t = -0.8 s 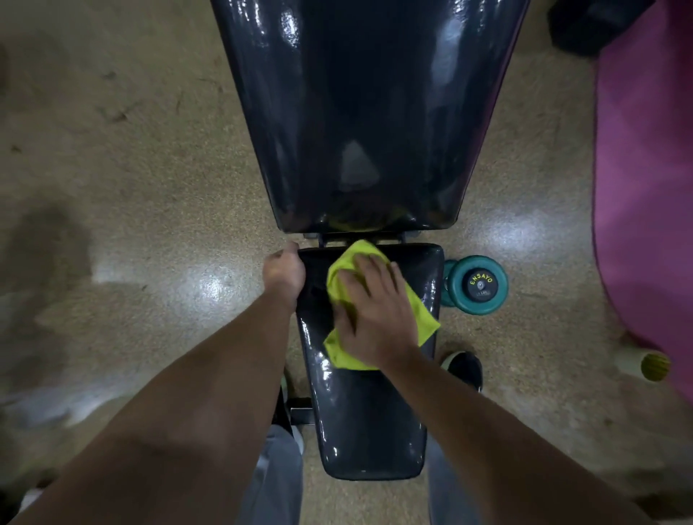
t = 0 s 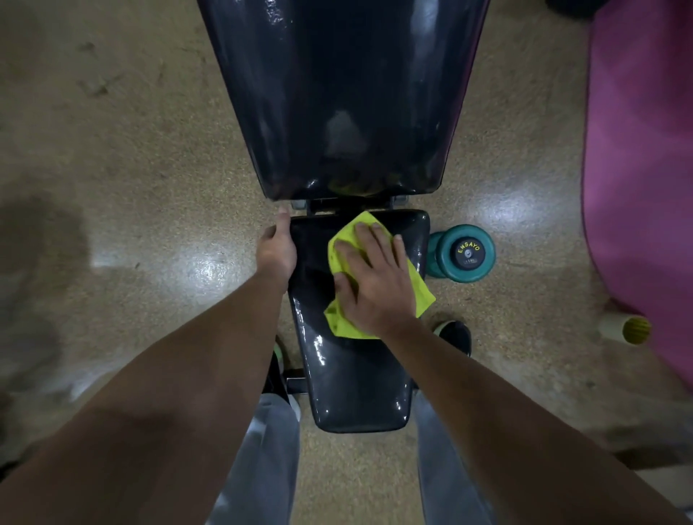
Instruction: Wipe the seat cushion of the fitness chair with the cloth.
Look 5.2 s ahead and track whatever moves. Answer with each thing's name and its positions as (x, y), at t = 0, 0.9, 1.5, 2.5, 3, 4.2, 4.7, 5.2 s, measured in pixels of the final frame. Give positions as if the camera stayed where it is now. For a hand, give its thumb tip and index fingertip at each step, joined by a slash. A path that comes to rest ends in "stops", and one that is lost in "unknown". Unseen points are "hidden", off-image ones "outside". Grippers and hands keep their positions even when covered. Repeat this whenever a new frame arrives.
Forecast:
yellow-green cleaning cloth: (371, 276) (391, 280) (391, 264) (374, 319) (359, 331) (369, 378) (393, 313) (442, 277)
left hand: (282, 206)/(293, 226) (276, 211)/(288, 234) (273, 215)/(291, 237) (273, 228)/(296, 248) (273, 228)/(303, 251) (275, 226)/(298, 251) (287, 240)/(274, 234) (459, 278)/(440, 266)
right hand: (342, 274)/(345, 244) (373, 274)/(379, 244) (376, 248)/(388, 222) (359, 319)/(359, 283) (327, 334)/(327, 298) (342, 386)/(340, 347) (393, 290)/(406, 259) (452, 251)/(461, 252)

